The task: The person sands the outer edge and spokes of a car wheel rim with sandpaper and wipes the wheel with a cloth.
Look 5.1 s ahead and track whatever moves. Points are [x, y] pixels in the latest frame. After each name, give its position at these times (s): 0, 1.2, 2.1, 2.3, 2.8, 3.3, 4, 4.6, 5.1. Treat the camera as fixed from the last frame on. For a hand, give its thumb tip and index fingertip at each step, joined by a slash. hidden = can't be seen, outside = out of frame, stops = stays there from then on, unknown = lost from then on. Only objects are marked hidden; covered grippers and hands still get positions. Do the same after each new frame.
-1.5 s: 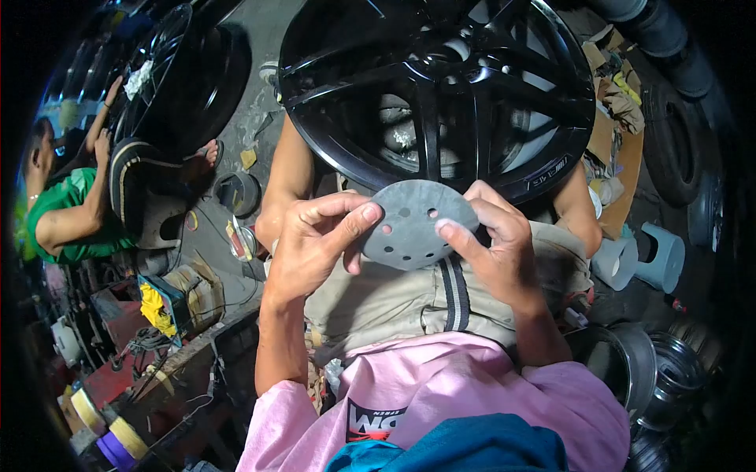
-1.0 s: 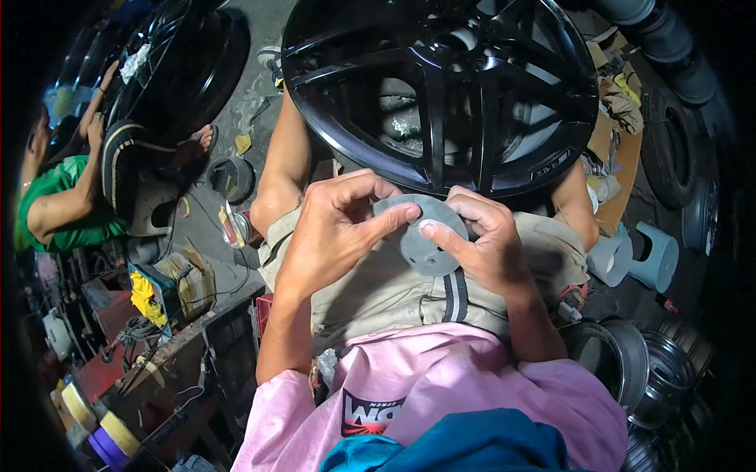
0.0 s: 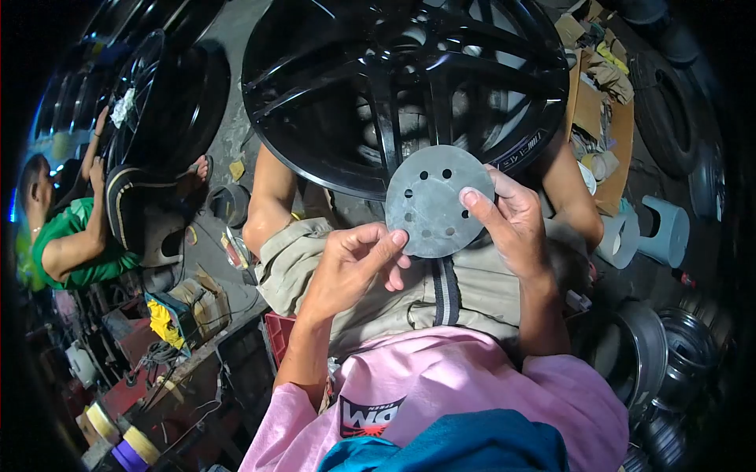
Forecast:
gray perforated sanding disc: [439, 202] [490, 202] [459, 225] [430, 246] [376, 267] [229, 259] [304, 286] stops
left hand: [399, 232]/[404, 255] [473, 262]/[470, 253] [291, 183]/[271, 137] [277, 172]/[250, 131] [317, 251]/[326, 250] [196, 272]/[205, 270] [229, 212]/[231, 213] [231, 210]/[233, 212] [219, 208]/[219, 209]
right hand: [462, 195]/[456, 190] [489, 217]/[490, 196] [434, 253]/[439, 236] [390, 277]/[398, 259] [340, 293]/[342, 263] [396, 155]/[398, 160] [282, 190]/[280, 187] [321, 225]/[325, 221] [348, 222]/[350, 213]

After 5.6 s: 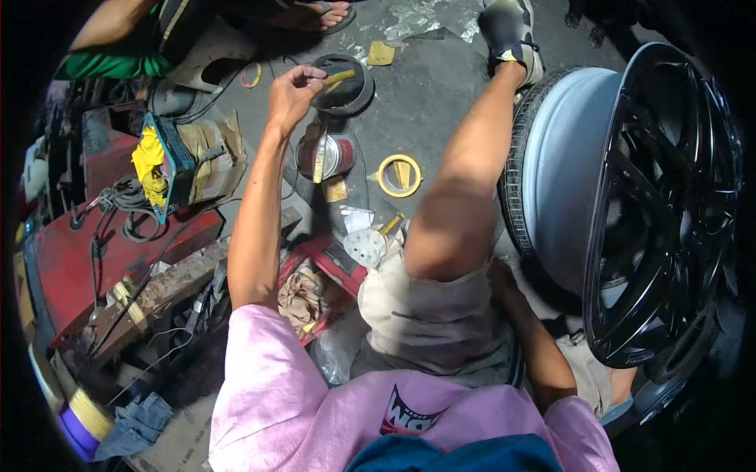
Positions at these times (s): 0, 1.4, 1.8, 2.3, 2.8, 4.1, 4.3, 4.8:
small folded yellow-gray sandpaper piece: [338, 79] [372, 74] [542, 318] hidden hidden hidden hidden [601, 400]
beige cloth: hidden [509, 283] [534, 296] [500, 276] [564, 407] [537, 350] [515, 338] [577, 218]
left hand: [320, 82]/[322, 77] [354, 64]/[356, 62] [535, 305]/[527, 300] [497, 272]/[496, 263] [532, 419]/[561, 388] [530, 363]/[539, 331] [508, 342]/[516, 312] [602, 238]/[594, 217]
right hand: [470, 261]/[473, 258] [512, 305]/[528, 286] [543, 321]/[535, 313] [558, 310]/[572, 299] [541, 313]/[542, 305] [525, 375]/[531, 366] [512, 380]/[515, 373] [585, 388]/[598, 371]

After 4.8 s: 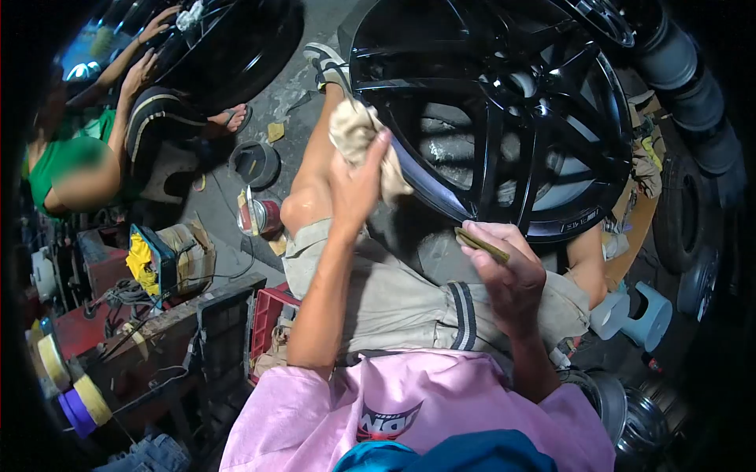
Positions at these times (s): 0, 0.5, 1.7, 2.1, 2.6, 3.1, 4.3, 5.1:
small folded yellow-gray sandpaper piece: [482, 245] [355, 140] [352, 127] [343, 103] [363, 135] [365, 144] [354, 125] [365, 134]
beige cloth: [363, 139] [365, 8] [373, 6] [374, 5] [374, 6] [373, 5] [371, 7] [366, 7]
left hand: [386, 136]/[382, 131] [386, 23]/[361, 24] [385, 24]/[371, 18] [391, 27]/[373, 19] [387, 23]/[367, 17] [389, 26]/[373, 18] [386, 26]/[373, 17] [384, 24]/[367, 20]
right hand: [473, 253]/[468, 227] [363, 174]/[352, 141] [374, 161]/[360, 136] [360, 137]/[344, 115] [381, 168]/[361, 143] [385, 178]/[369, 156] [372, 152]/[359, 130] [376, 162]/[372, 139]

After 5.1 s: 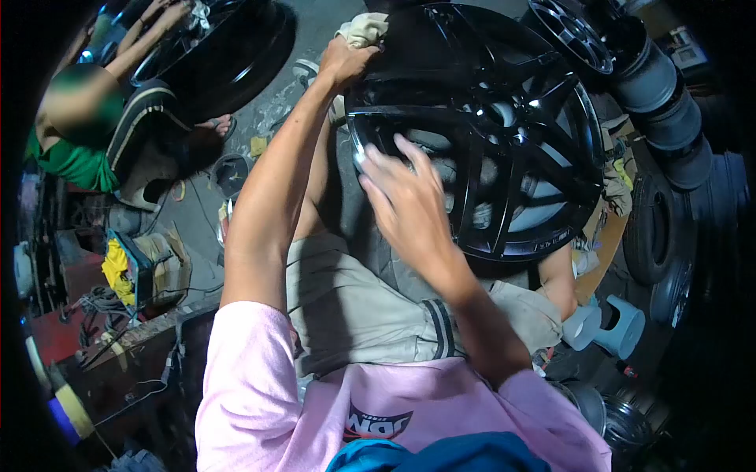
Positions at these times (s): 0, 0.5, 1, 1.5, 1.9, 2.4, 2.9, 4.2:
small folded yellow-gray sandpaper piece: [361, 157] [458, 244] [531, 247] [524, 225] [392, 160] [380, 164] [366, 134] [511, 241]
beige cloth: [364, 29] [381, 214] [420, 216] [358, 55] [374, 25] [377, 26] [380, 31] [454, 265]
left hand: [380, 49]/[363, 43] [402, 203]/[401, 219] [410, 259]/[415, 214] [360, 65]/[349, 40] [374, 37]/[353, 19] [376, 39]/[349, 28] [378, 41]/[349, 30] [479, 252]/[473, 268]
right hand: [370, 185]/[367, 162] [471, 264]/[466, 250] [540, 254]/[531, 246] [535, 236]/[531, 217] [375, 156]/[388, 159] [364, 153]/[380, 163] [354, 131]/[374, 135] [510, 238]/[508, 234]

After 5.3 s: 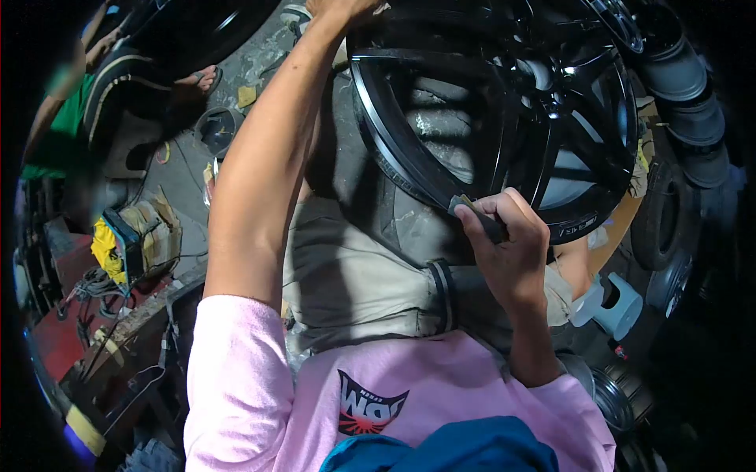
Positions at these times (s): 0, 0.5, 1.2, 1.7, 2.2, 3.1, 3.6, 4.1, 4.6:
small folded yellow-gray sandpaper piece: [475, 216] [481, 223] [486, 221] [493, 216] [466, 205] [486, 224] [466, 202] [475, 209] [480, 210]
left hand: outside outside outside outside outside outside outside outside [326, 0]/outside
right hand: [463, 210]/[477, 212] [473, 219]/[491, 225] [481, 220]/[491, 218] [483, 221]/[494, 222] [460, 204]/[475, 203] [474, 223]/[491, 216] [456, 201]/[473, 201] [464, 209]/[485, 211] [467, 214]/[488, 216]

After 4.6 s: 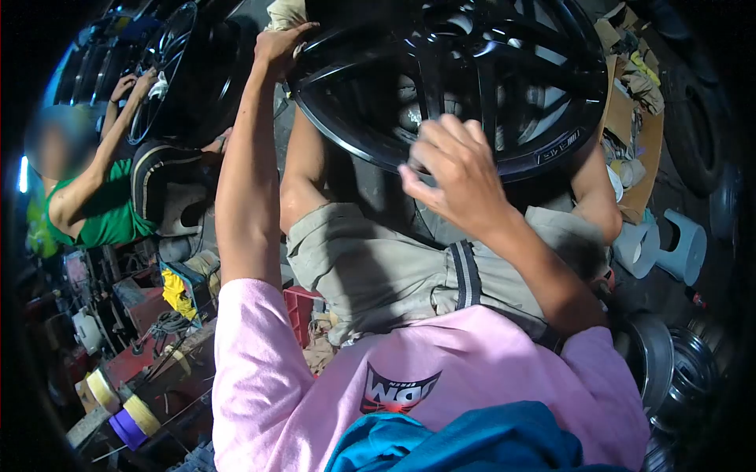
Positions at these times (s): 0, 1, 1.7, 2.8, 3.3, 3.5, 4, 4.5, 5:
small folded yellow-gray sandpaper piece: [416, 163] [424, 166] [358, 141] [542, 165] [583, 201] [572, 172] [427, 176] [398, 177] [423, 179]
beige cloth: [286, 14] [290, 16] [292, 20] [497, 202] [262, 110] [368, 136] [445, 229] [412, 213] [312, 147]
left hand: [281, 51]/[310, 26] [289, 46]/[306, 17] [315, 27]/[292, 32] [508, 175]/[525, 196] [297, 165]/[281, 119] [368, 193]/[355, 138] [436, 249]/[442, 229] [416, 225]/[417, 192] [326, 132]/[332, 131]
right hand: [407, 170]/[424, 165] [412, 176]/[428, 170] [349, 151]/[362, 140] [534, 166]/[539, 166] [580, 199]/[585, 188] [571, 184]/[579, 164] [455, 205]/[430, 182] [429, 201]/[410, 183] [439, 207]/[431, 191]

